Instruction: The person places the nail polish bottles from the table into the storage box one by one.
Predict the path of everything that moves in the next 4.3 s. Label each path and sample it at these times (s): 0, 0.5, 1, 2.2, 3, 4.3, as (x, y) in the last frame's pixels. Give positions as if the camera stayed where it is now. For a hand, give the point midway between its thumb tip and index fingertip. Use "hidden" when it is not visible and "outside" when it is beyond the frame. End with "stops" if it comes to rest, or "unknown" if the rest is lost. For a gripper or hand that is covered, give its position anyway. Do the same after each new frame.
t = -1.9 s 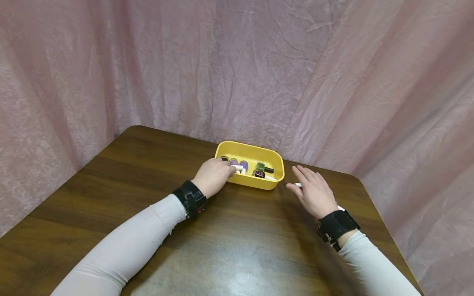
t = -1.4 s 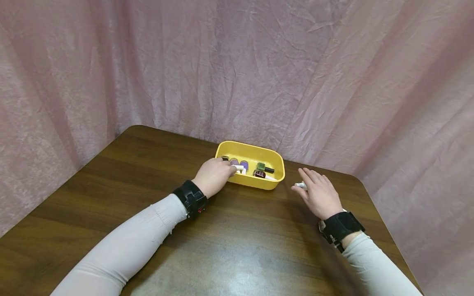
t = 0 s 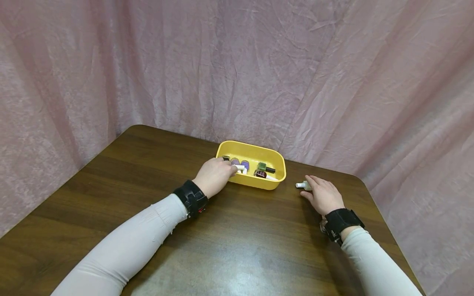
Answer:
pale green nail polish bottle with white cap: (304, 186) (304, 186) (302, 186) (300, 187) (299, 185) (288, 172)
right hand: (301, 184) (300, 186) (299, 187) (298, 190) (298, 186) (287, 173)

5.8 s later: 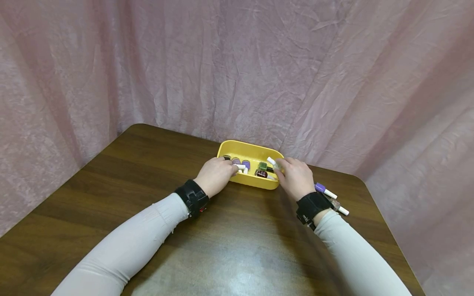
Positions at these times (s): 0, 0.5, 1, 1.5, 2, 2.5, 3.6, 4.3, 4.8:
pale green nail polish bottle with white cap: (274, 164) (271, 165) (269, 166) (269, 167) (269, 168) (268, 169) (267, 173) stops

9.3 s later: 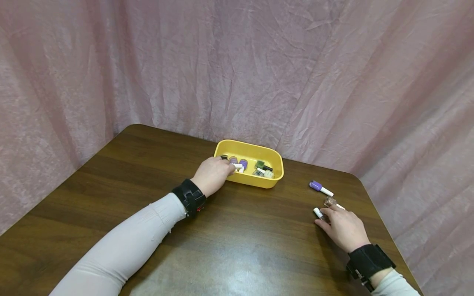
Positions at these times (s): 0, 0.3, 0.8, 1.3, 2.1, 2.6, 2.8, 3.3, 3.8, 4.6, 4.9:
dark nail polish bottle with white cap: (321, 215) (320, 215) (317, 212) (309, 203) (297, 188) (291, 181) (287, 178) (276, 171) (267, 167) (257, 165) (256, 165)
right hand: (314, 216) (313, 217) (311, 213) (303, 205) (292, 190) (287, 184) (282, 181) (271, 173) (263, 169) (253, 167) (251, 168)

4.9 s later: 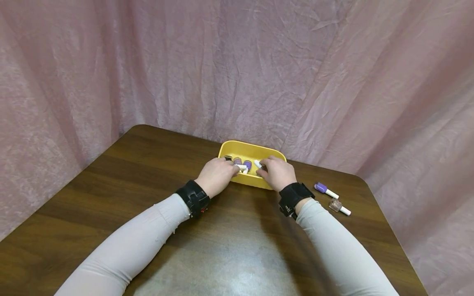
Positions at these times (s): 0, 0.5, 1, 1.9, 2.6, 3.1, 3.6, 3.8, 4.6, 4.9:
right hand: (256, 169) (255, 170) (256, 170) (260, 167) (270, 169) (280, 174) (293, 181) (300, 184) (315, 193) (319, 196)

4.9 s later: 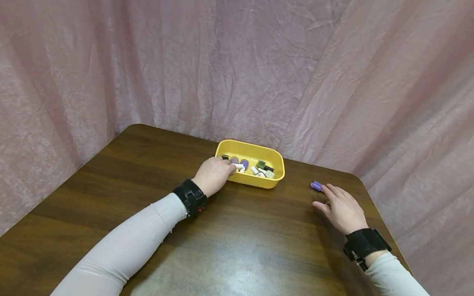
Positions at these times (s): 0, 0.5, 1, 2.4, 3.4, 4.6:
bronze glitter nail polish bottle with white cap: (334, 205) (334, 205) (334, 205) (332, 203) (329, 203) (313, 192)
right hand: (315, 194) (320, 201) (326, 205) (327, 203) (324, 203) (307, 193)

